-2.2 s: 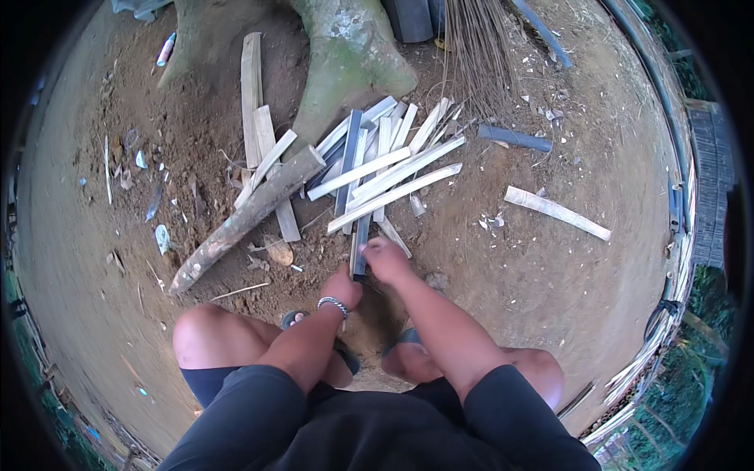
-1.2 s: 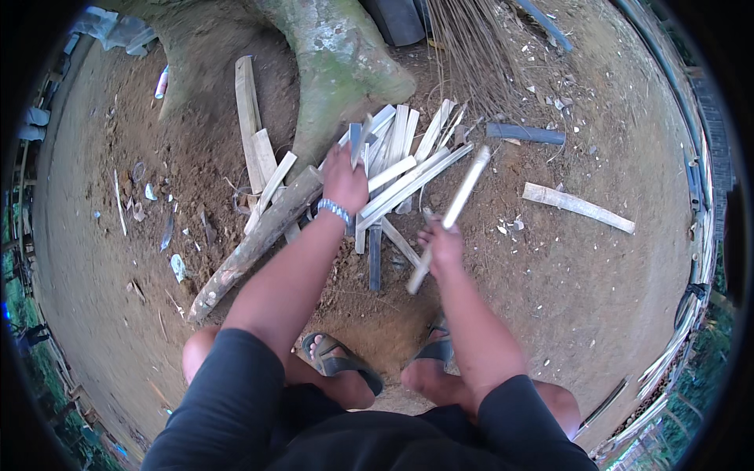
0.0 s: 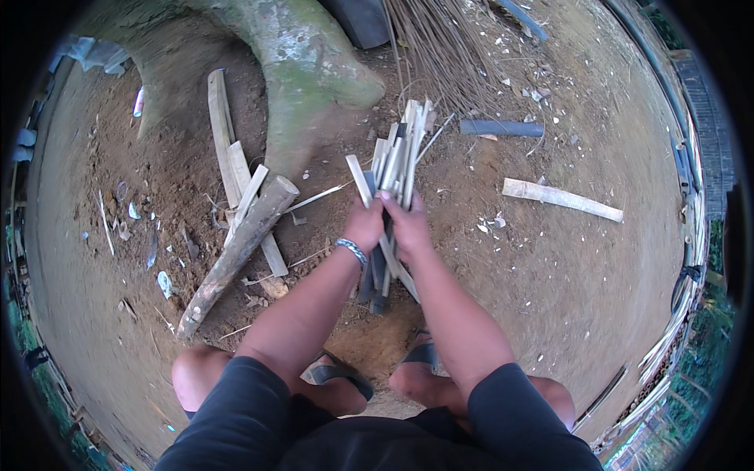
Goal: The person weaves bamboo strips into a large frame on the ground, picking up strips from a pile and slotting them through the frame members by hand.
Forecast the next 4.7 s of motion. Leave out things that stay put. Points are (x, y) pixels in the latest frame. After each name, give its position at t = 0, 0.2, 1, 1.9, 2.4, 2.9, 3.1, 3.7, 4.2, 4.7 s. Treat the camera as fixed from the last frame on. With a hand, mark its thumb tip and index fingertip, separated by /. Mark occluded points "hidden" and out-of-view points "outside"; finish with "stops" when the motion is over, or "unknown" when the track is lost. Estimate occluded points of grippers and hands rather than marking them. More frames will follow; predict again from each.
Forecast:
bundle of split bamboo strips: (389, 200) (419, 217) (350, 249) (351, 283) (337, 280) (342, 279) (342, 280) (334, 276) (336, 275) (346, 273)
handful of pale and grey bamboo strips: hidden (392, 173) (392, 173) (392, 173) (392, 173) (392, 173) (395, 178) (390, 187) (401, 191) (373, 273)
left hand: (376, 194)/(373, 197) (417, 211)/(409, 213) (344, 236)/(358, 239) (337, 267)/(359, 271) (312, 260)/(348, 253) (315, 260)/(348, 255) (316, 260)/(347, 255) (309, 263)/(340, 259) (313, 260)/(341, 258) (327, 262)/(348, 264)
right hand: (385, 195)/(396, 188) (424, 212)/(426, 202) (341, 258)/(358, 230) (349, 236)/(368, 237) (387, 266)/(398, 254) (393, 197)/(411, 185) (384, 172)/(415, 155) (378, 189)/(406, 178) (389, 192)/(408, 185) (365, 277)/(369, 267)

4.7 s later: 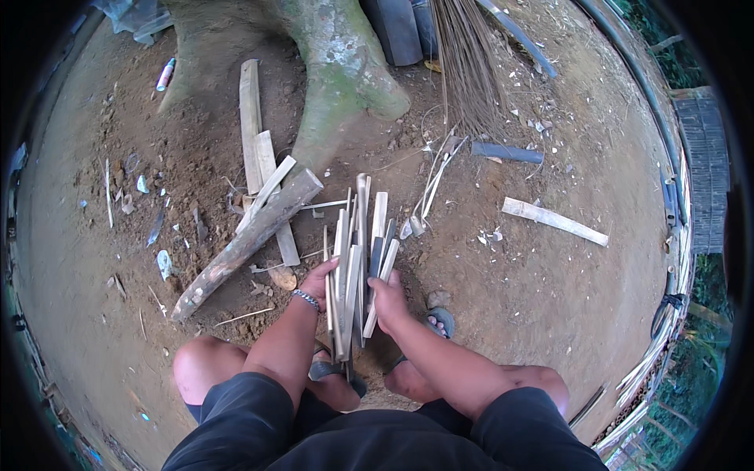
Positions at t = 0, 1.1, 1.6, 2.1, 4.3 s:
bundle of split bamboo strips: (352, 268) (616, 424) (649, 406) (697, 346) (712, 278)
left hand: (336, 256)/(354, 261) (658, 447)/(652, 434) (675, 430)/(671, 417) unknown
right hand: (371, 274)/(374, 265) (664, 432)/(645, 419) (668, 422)/(662, 410) unknown

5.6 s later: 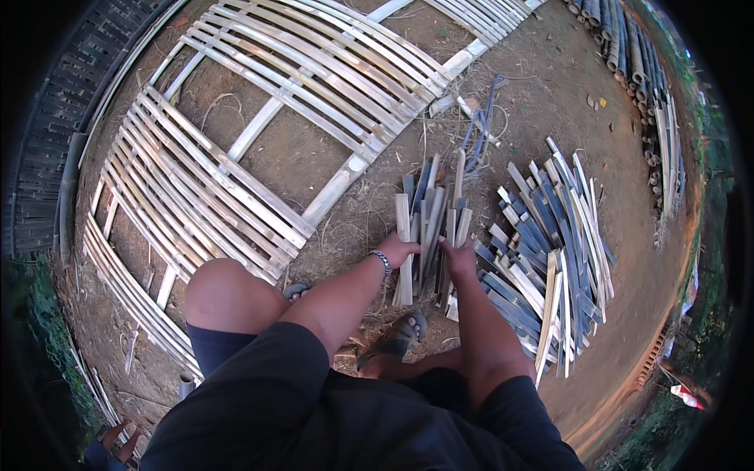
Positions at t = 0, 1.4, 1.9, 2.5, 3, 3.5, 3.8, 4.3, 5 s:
small bunch of short dark bamboo slats: hidden hidden (422, 209) (410, 213) (400, 219) (395, 223) (398, 221) (396, 220) (385, 209)
left hand: (417, 251)/(414, 245) (350, 234)/(350, 230) (392, 237)/(390, 229) (400, 255)/(400, 246) (400, 262)/(397, 251) (394, 254)/(392, 245) (398, 250)/(394, 247) (394, 246)/(394, 243) (385, 225)/(390, 224)
right hand: (437, 241)/(450, 235) (347, 172)/(347, 169) (442, 246)/(445, 243) (421, 263)/(434, 246) (442, 252)/(446, 249) (426, 240)/(439, 238) (427, 242)/(439, 241) (437, 235)/(445, 231) (423, 242)/(424, 239)

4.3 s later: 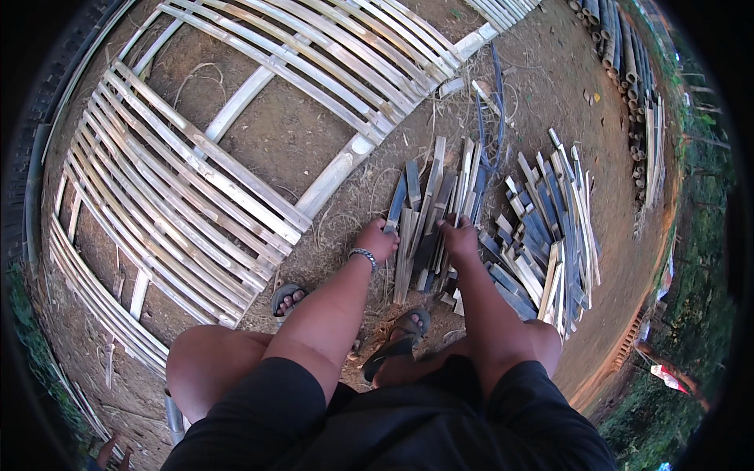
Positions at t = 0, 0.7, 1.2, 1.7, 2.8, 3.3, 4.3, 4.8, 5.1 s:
small bunch of short dark bamboo slats: (396, 206) (386, 194) (374, 204) (378, 208) (374, 219) (382, 213) (393, 205) (410, 197) (412, 205)
left hand: (393, 235)/(392, 231) (385, 212)/(389, 210) (374, 203)/(383, 197) (372, 198)/(391, 203) (392, 219)/(379, 220) (395, 209)/(389, 213) (403, 215)/(397, 203) (413, 209)/(412, 199) (416, 220)/(414, 207)
right hand: (439, 222)/(446, 217) (426, 230)/(426, 227) (402, 268)/(414, 265) (407, 260)/(420, 254) (410, 227)/(425, 212) (402, 234)/(412, 225) (404, 222)/(417, 204) (420, 214)/(432, 195) (418, 227)/(431, 205)

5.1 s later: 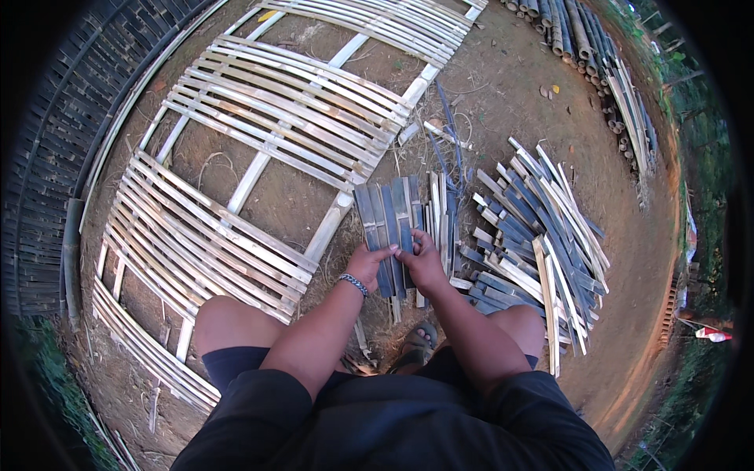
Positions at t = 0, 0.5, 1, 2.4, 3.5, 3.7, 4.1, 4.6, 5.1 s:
small bunch of short dark bamboo slats: (388, 235) (398, 235) (407, 239) (376, 237) (394, 294) (409, 298) (452, 328) (471, 327) (473, 300)
black plastic bag: hidden hidden hidden hidden (431, 406) (426, 403) (427, 405) (457, 346) (459, 347)
left hand: (394, 246)/(394, 238) (403, 245)/(404, 236) (403, 248)/(411, 245) (395, 247)/(400, 247) (386, 312)/(383, 309) (399, 316)/(397, 312) (439, 348)/(440, 343) (461, 351)/(464, 340) (463, 323)/(467, 313)
right hand: (397, 251)/(407, 233) (410, 255)/(424, 231) (417, 261)/(430, 233) (382, 282)/(398, 245) (460, 403)/(461, 403) (439, 404)/(449, 402) (448, 403)/(448, 394) (471, 344)/(477, 329) (462, 386)/(469, 377)

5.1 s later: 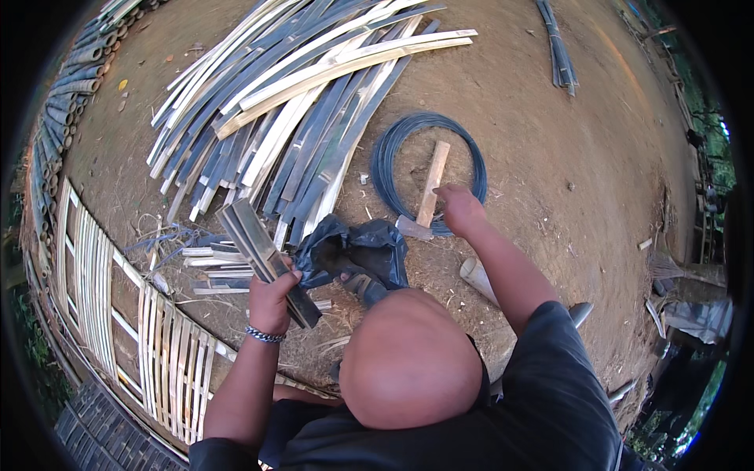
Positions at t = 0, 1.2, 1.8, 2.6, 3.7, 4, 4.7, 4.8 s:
small bunch of short dark bamboo slats: (267, 263) (340, 246) (213, 280) (243, 387) (268, 375) (276, 379) (272, 382) (287, 381)
black plastic bag: (351, 253) (367, 257) (268, 283) (246, 373) (310, 387) (318, 389) (316, 392) (332, 391)
hammer with wooden handle: (430, 193) (381, 224) (215, 246) (225, 358) (209, 345) (218, 330) hidden hidden
left hand: (298, 274)/(290, 260) (363, 274)/(341, 258) (244, 298)/(231, 265) (244, 380)/(233, 370) (281, 372)/(284, 367) (283, 375)/(284, 370) (286, 377)/(285, 373) (290, 377)/(287, 373)
right hand: (444, 208)/(434, 193) (387, 256)/(383, 238) (249, 261)/(237, 250) (238, 363)/(232, 356) (229, 353)/(225, 350) (230, 337)/(233, 337) (248, 301)/(254, 300) (254, 292)/(260, 289)

